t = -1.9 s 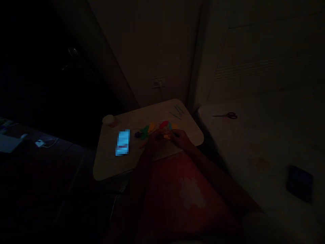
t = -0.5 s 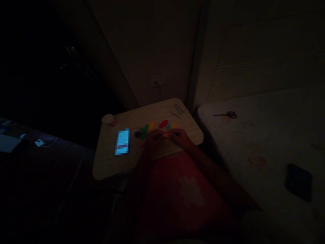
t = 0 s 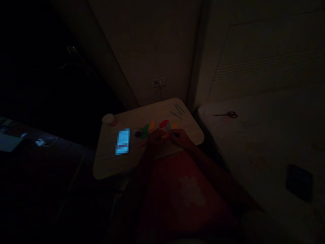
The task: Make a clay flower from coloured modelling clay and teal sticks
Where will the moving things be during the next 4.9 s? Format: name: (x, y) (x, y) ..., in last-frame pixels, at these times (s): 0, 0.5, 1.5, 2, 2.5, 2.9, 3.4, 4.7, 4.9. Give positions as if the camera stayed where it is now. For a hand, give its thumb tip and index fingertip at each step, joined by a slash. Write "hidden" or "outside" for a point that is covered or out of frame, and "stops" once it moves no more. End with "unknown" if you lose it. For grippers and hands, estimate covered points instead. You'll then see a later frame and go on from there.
teal clay sculpting tool: (169, 127) (169, 127) (167, 127) (168, 127) (168, 127) (172, 124) (171, 128) (169, 135) (168, 135)
left hand: (169, 137)/(168, 134) (168, 138)/(167, 137) (165, 136)/(164, 139) (165, 134)/(164, 136) (165, 134)/(164, 137) (163, 133)/(162, 131) (162, 139)/(166, 133) (161, 140)/(165, 136) (161, 140)/(165, 137)
right hand: (167, 136)/(168, 137) (167, 136)/(167, 138) (166, 138)/(166, 140) (165, 137)/(166, 139) (166, 137)/(167, 139) (173, 131)/(168, 131) (175, 132)/(174, 132) (172, 138)/(170, 139) (172, 138)/(169, 139)

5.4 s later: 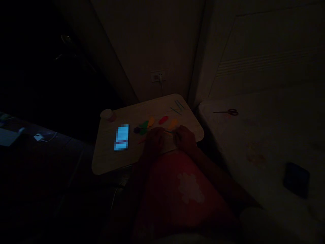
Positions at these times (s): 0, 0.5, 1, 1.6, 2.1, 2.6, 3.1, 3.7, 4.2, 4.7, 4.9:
teal clay sculpting tool: (170, 132) (172, 133) (172, 134) (178, 129) (172, 134) (168, 137) stops
left hand: (162, 138)/(166, 130) (164, 139)/(169, 131) (163, 139)/(168, 132) (163, 139)/(165, 129) (164, 138)/(165, 131) (162, 137)/(165, 132) (164, 139)/(166, 134) stops
right hand: (175, 134)/(173, 134) (176, 136)/(173, 137) (175, 138)/(174, 139) (181, 134)/(178, 132) (170, 133)/(173, 133) (167, 137)/(169, 140) (174, 139)/(170, 138) (173, 141)/(169, 139) unknown

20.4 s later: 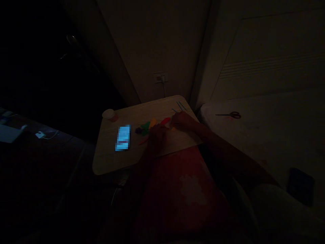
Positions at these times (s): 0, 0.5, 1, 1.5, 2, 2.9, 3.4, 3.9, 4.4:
teal clay sculpting tool: (169, 125) (169, 125) (169, 125) (171, 123) (173, 121) (175, 117) (175, 117) (174, 116) (175, 113)
right hand: (175, 124)/(171, 127) (175, 124)/(172, 127) (176, 124)/(172, 127) (174, 122)/(173, 124) (177, 122)/(175, 124) (179, 117)/(177, 119) (177, 117)/(176, 120) (177, 118)/(176, 120) (179, 113)/(178, 113)

